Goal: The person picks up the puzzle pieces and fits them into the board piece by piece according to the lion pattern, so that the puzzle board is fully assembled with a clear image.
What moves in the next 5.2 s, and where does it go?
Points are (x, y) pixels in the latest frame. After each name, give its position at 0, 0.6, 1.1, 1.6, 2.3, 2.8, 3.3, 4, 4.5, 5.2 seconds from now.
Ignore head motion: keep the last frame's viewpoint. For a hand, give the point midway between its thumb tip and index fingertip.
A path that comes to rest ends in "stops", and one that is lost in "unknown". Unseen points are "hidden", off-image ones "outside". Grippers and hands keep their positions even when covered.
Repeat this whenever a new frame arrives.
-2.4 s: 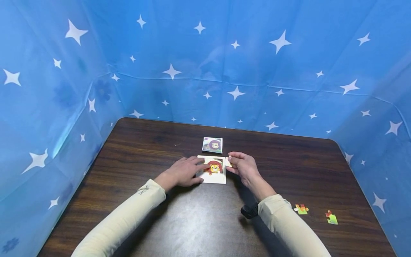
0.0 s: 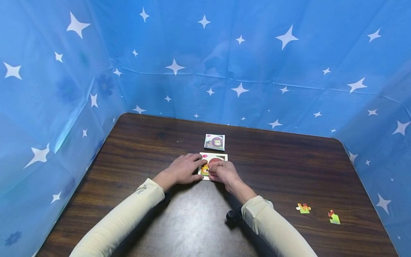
left hand: (201, 166) (202, 167) (202, 168) (200, 168) (201, 170) (200, 170) (201, 170) (201, 170) (201, 170) (210, 169)
right hand: (204, 164) (206, 164) (206, 164) (206, 163) (206, 163) (206, 163) (214, 160) (249, 155) (290, 168) (302, 188)

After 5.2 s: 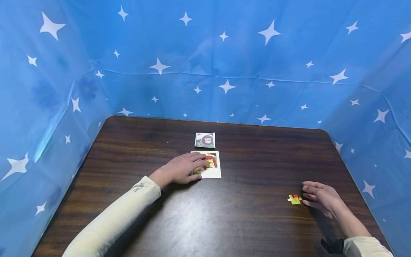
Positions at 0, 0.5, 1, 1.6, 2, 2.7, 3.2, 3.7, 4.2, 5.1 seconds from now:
orange-green puzzle piece with white tab: (295, 200) (295, 200) (290, 198) (287, 199) (285, 198) (278, 185) (259, 169) (240, 163) (221, 164) (204, 170)
right hand: (292, 181) (287, 184) (279, 189) (275, 189) (275, 188) (266, 174) (252, 160) (234, 155) (218, 156) (200, 164)

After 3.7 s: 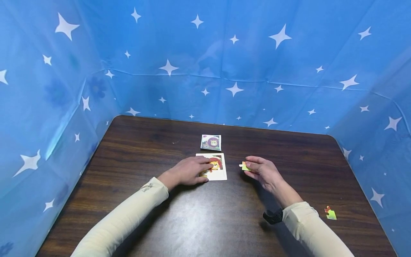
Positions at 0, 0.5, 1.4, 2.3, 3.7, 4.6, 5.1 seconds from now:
orange-green puzzle piece with white tab: (246, 166) (228, 167) (209, 172) stops
right hand: (240, 158) (224, 158) (206, 166) (212, 164) (246, 156) (315, 174) (330, 190)

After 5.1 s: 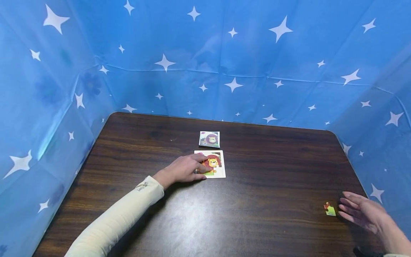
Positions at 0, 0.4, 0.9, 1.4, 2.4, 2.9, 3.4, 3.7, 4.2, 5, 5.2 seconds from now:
lime-green and red corner puzzle piece: (329, 209) (329, 209) (330, 209) (328, 206) (290, 166) (261, 159) (244, 157) (234, 160) (222, 167) (217, 171) (217, 170)
right hand: (330, 188) (322, 192) (315, 195) (313, 194) (279, 156) (255, 151) (241, 150) (231, 152) (219, 158) (214, 163) (214, 163)

